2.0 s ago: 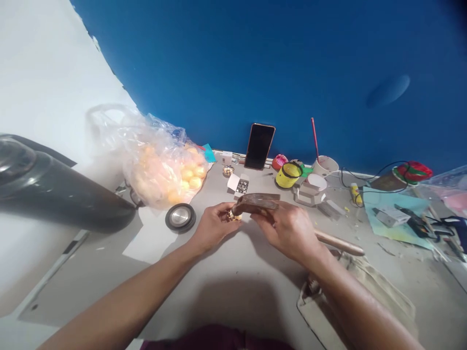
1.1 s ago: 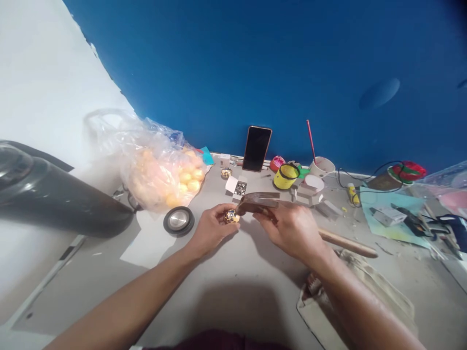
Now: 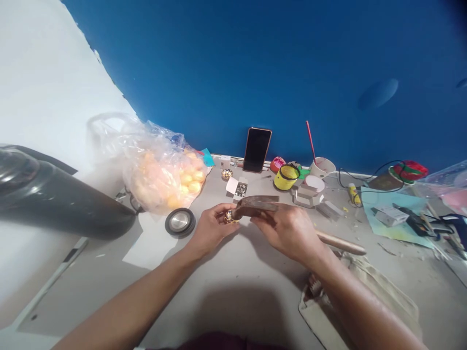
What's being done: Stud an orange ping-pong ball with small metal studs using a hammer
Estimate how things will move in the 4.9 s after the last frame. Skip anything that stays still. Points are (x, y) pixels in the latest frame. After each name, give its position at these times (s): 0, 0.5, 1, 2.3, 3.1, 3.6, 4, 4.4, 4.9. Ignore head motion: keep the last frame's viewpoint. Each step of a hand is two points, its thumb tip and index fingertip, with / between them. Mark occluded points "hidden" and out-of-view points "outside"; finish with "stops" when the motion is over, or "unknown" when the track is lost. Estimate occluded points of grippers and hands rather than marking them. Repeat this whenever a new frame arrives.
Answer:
claw hammer with wooden handle: (274, 207) (279, 203) (273, 209) (300, 214) stops
studded orange ping-pong ball: (231, 216) (230, 216) (228, 215) (222, 210) (223, 208) (225, 205) (232, 206) (234, 210) (234, 210)
small metal stud: hidden hidden hidden hidden hidden (240, 182) (243, 213) stops
left hand: (241, 226)/(239, 211) (239, 225)/(236, 210) (240, 226)/(237, 211) (227, 205)/(228, 202) (225, 202)/(227, 202) (221, 198)/(229, 195) (231, 208)/(234, 197) (234, 210)/(236, 200) (240, 218)/(237, 204)
right hand: (260, 215)/(258, 210) (261, 214)/(263, 211) (260, 215)/(256, 210) (244, 189)/(244, 193) (237, 193)/(237, 196) (244, 183)/(243, 185) (244, 211)/(246, 216) stops

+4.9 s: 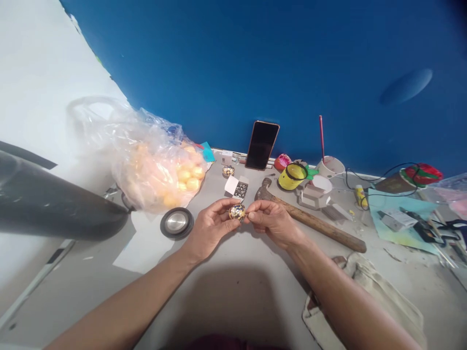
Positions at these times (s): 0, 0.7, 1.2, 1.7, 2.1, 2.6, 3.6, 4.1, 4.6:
claw hammer with wooden handle: (306, 218) (306, 218) (306, 218) (306, 218) (306, 218) (309, 220) (285, 205) (283, 211) (286, 205)
left hand: (243, 221)/(240, 205) (245, 224)/(240, 207) (244, 225)/(238, 208) (247, 228)/(241, 210) (242, 221)/(242, 206) (228, 208)/(237, 202) (242, 223)/(237, 208) (243, 226)/(239, 211) (244, 226)/(239, 211)
right hand: (248, 215)/(249, 216) (246, 217)/(247, 217) (245, 220)/(247, 220) (244, 219)/(249, 220) (253, 205)/(257, 214) (274, 206)/(278, 201) (259, 211)/(253, 200) (258, 213)/(254, 205) (260, 211)/(258, 207)

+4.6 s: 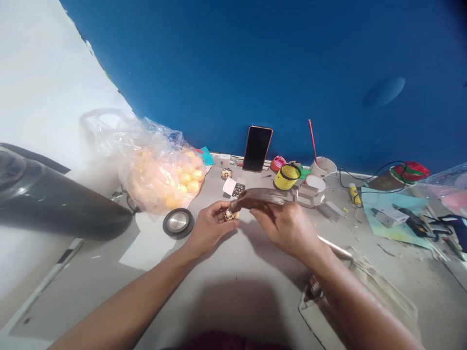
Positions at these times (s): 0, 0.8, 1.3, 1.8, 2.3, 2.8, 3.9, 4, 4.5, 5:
claw hammer with wooden handle: (276, 200) (285, 192) (310, 219) (300, 219) stops
studded orange ping-pong ball: (231, 214) (233, 213) (224, 212) (219, 211) (218, 209) (220, 209) (234, 212) stops
left hand: (241, 224)/(237, 210) (240, 223)/(237, 207) (225, 205)/(231, 202) (216, 195)/(228, 200) (214, 194)/(225, 200) (217, 195)/(228, 198) (240, 218)/(237, 203) stops
right hand: (255, 209)/(254, 205) (262, 200)/(265, 198) (269, 204)/(268, 199) (247, 189)/(249, 192) (242, 193)/(241, 189) (241, 189)/(241, 191) (246, 214)/(248, 217) stops

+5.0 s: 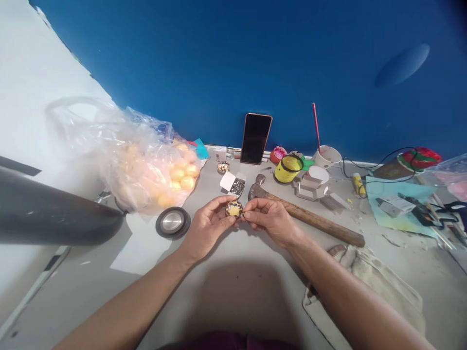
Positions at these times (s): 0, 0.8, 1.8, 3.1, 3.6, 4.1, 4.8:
left hand: (240, 218)/(236, 201) (242, 222)/(236, 204) (240, 222)/(236, 208) (245, 227)/(239, 207) (239, 219)/(241, 208) (239, 220)/(238, 206) (243, 224)/(238, 206)
right hand: (242, 215)/(246, 215) (241, 220)/(243, 218) (240, 220)/(243, 220) (238, 217)/(249, 221) (237, 221)/(245, 223) (240, 219)/(244, 219) (250, 204)/(245, 214)

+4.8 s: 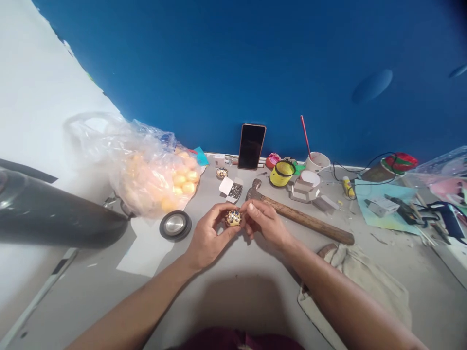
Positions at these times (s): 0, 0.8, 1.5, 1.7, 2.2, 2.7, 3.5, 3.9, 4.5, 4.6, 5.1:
claw hammer with wooden handle: (296, 215) (296, 215) (296, 215) (296, 215) (298, 217) (277, 198) (269, 208) (271, 209) stops
studded orange ping-pong ball: (233, 218) (233, 223) (231, 216) (223, 210) (223, 208) (226, 210) (229, 219) stops
left hand: (241, 225)/(236, 208) (237, 225)/(243, 214) (238, 220)/(235, 209) (231, 210)/(232, 204) (231, 216)/(227, 197) (235, 219)/(231, 203) (236, 227)/(234, 212) stops
right hand: (247, 205)/(243, 216) (238, 214)/(239, 219) (238, 212)/(242, 219) (239, 215)/(242, 219) (264, 206)/(266, 201) (262, 205)/(262, 199) (256, 213)/(256, 208) (255, 216)/(254, 207) (255, 215)/(254, 205) (254, 217)/(254, 209) (254, 217)/(252, 209)

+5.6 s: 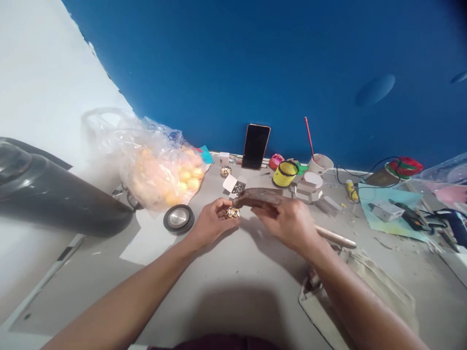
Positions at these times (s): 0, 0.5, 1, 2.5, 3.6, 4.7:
claw hammer with wooden handle: (276, 201) (305, 214) (310, 218) stops
small metal stud: hidden hidden hidden (239, 188) (243, 214) (241, 214)
right hand: (257, 210)/(260, 208) (268, 202)/(265, 196) (253, 186)/(253, 189) (242, 190)/(240, 192) (243, 215)/(244, 216) (241, 218)/(244, 219)

